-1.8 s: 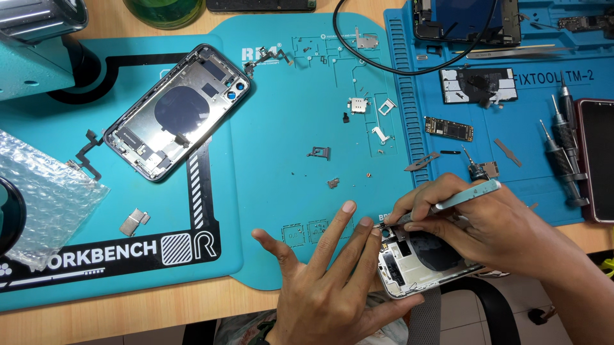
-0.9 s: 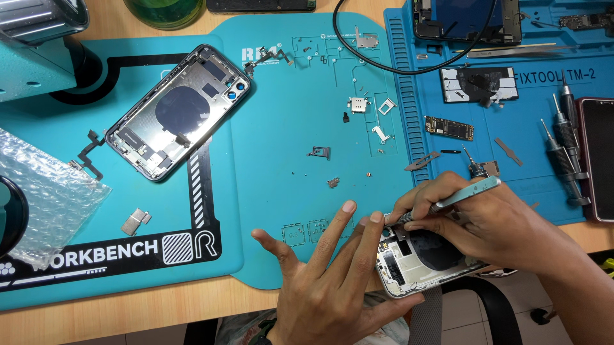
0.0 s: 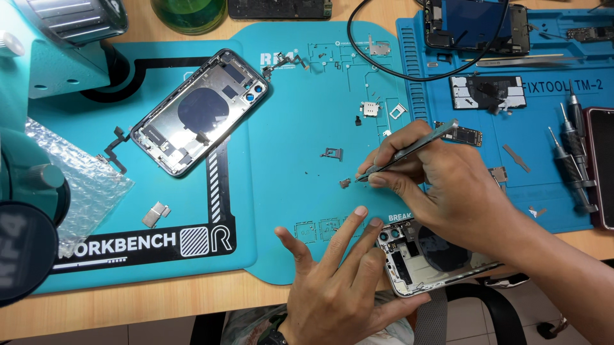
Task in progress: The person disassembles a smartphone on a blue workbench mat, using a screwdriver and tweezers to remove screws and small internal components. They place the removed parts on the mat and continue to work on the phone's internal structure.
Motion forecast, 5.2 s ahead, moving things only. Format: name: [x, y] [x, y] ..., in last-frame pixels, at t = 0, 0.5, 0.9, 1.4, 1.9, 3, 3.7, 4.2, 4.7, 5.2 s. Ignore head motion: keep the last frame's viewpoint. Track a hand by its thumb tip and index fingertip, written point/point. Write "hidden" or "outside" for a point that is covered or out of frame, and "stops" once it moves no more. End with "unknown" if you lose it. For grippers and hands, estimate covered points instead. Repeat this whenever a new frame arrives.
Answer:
metal tweezers: [408, 150] [394, 138] [405, 189] [419, 200] [507, 195] [431, 258] [426, 269] [493, 208] [475, 209] [471, 206]
left hand: [433, 299]/[375, 269] [432, 298]/[372, 266] [431, 298]/[372, 268] [432, 297]/[374, 265] [431, 298]/[380, 244] stops
right hand: [378, 179]/[380, 165] [366, 173]/[373, 151] [360, 190]/[377, 183] [375, 198]/[394, 195] [441, 202]/[453, 179] [419, 232]/[412, 216] [417, 237]/[415, 227] [446, 216]/[436, 213] [429, 219]/[432, 214] [427, 217]/[432, 213]

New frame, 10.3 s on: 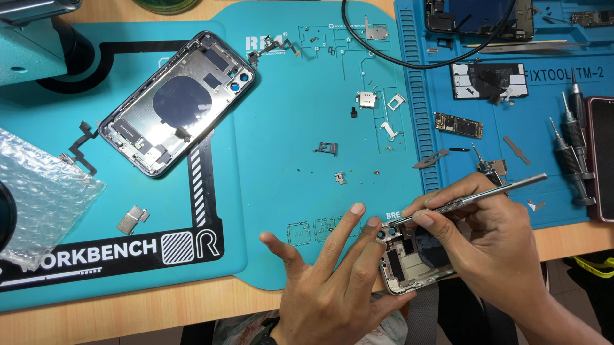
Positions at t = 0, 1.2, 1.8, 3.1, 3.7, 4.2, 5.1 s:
metal tweezers: [467, 200] [461, 189] [469, 209] [473, 215] [477, 232] [468, 217] [477, 231]
right hand: [419, 213]/[426, 208] [420, 206]/[429, 203] [420, 219]/[430, 219] [419, 222]/[429, 222] [420, 234]/[433, 231] [416, 224]/[427, 220] [418, 232]/[432, 229]

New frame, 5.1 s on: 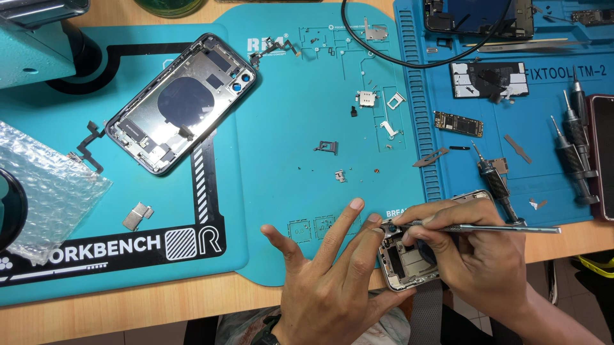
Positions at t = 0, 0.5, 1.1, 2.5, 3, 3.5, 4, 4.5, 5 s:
metal tweezers: [477, 228] [499, 232] [472, 216] [482, 216] [484, 219] [495, 207] [490, 204] [490, 202] [491, 194]
left hand: [422, 282]/[379, 227] [422, 283]/[378, 229] [423, 283]/[379, 227] [391, 221]/[388, 230] [389, 215]/[387, 240] [401, 220]/[393, 239] [409, 222]/[391, 222] [399, 218]/[386, 231] [338, 207]/[355, 213]
right hand: [418, 229]/[432, 226] [431, 232]/[451, 226] [415, 226]/[430, 216] [421, 223]/[441, 217] [420, 225]/[437, 218] [436, 215]/[454, 206] [434, 211]/[453, 203] [432, 209]/[451, 202] [438, 203]/[454, 197]

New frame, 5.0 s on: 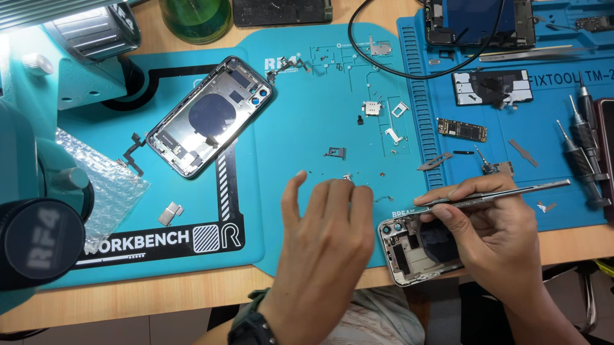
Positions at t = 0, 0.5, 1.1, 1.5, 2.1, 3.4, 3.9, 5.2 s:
metal tweezers: [489, 197] [497, 199] [490, 200] [494, 198] [503, 197] [593, 161] [565, 151] [545, 165]
small black flex cable: hidden [316, 182] [298, 186] [296, 185] [291, 191] stops
left hand: [345, 209]/[360, 214] [265, 203]/[294, 197] [275, 183]/[276, 196] [282, 188]/[278, 174] [307, 210]/[297, 195] [429, 304]/[416, 203] [422, 288]/[415, 199] [242, 328]/[210, 303]
right hand: [440, 206]/[455, 200] [443, 208]/[460, 200] [439, 207]/[458, 201] [438, 201]/[452, 205] [449, 204]/[464, 195] [600, 167]/[609, 133] [563, 163]/[572, 141] unknown

